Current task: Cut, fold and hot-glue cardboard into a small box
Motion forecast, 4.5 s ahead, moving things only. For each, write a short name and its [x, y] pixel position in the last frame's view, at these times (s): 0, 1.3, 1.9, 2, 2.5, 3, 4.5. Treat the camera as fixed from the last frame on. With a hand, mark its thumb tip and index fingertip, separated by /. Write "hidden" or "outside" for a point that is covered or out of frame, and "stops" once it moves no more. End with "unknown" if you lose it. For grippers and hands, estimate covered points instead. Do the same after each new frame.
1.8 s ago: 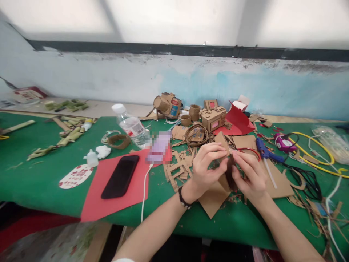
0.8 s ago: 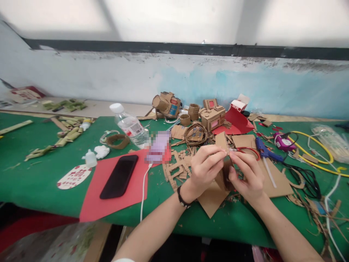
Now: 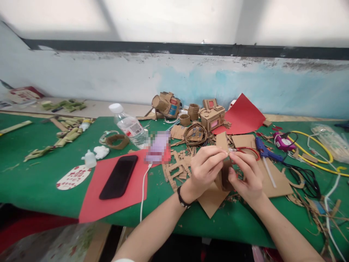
folded brown cardboard box: [225, 162] [226, 161] [225, 161] [225, 161] [229, 158] [227, 155] [218, 147]
blue hot glue gun: [264, 151] [264, 151] [264, 151] [264, 151] [264, 151] [264, 151] [275, 141]
left hand: [222, 158]/[229, 156] [222, 158]/[228, 156] [222, 157]/[227, 156] [222, 156]/[226, 155] [221, 159]/[218, 151] [224, 156]/[217, 133] [194, 131]/[214, 136]
right hand: [231, 166]/[232, 155] [231, 166]/[231, 155] [231, 166]/[230, 154] [230, 165]/[231, 154] [240, 159]/[243, 146] [233, 156]/[228, 141] [265, 148]/[272, 139]

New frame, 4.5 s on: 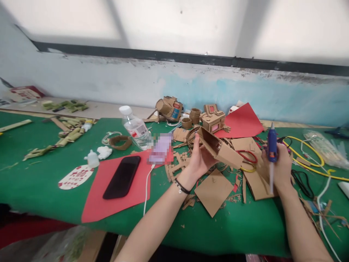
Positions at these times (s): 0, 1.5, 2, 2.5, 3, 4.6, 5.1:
folded brown cardboard box: [220, 148] [230, 155] [236, 154] [241, 152] [241, 158] [221, 152] [213, 148]
blue hot glue gun: [272, 144] [259, 167] [259, 151] [265, 149] [265, 149] [255, 162] [252, 160]
left hand: [198, 133]/[216, 138] [213, 141]/[221, 145] [222, 146]/[217, 149] [231, 157]/[224, 147] [221, 151]/[227, 150] [212, 150]/[212, 144] [214, 144]/[212, 139]
right hand: [263, 151]/[269, 142] [250, 165]/[248, 155] [257, 158]/[256, 149] [259, 153]/[260, 150] [260, 152]/[260, 151] [248, 166]/[251, 165] [255, 162]/[249, 160]

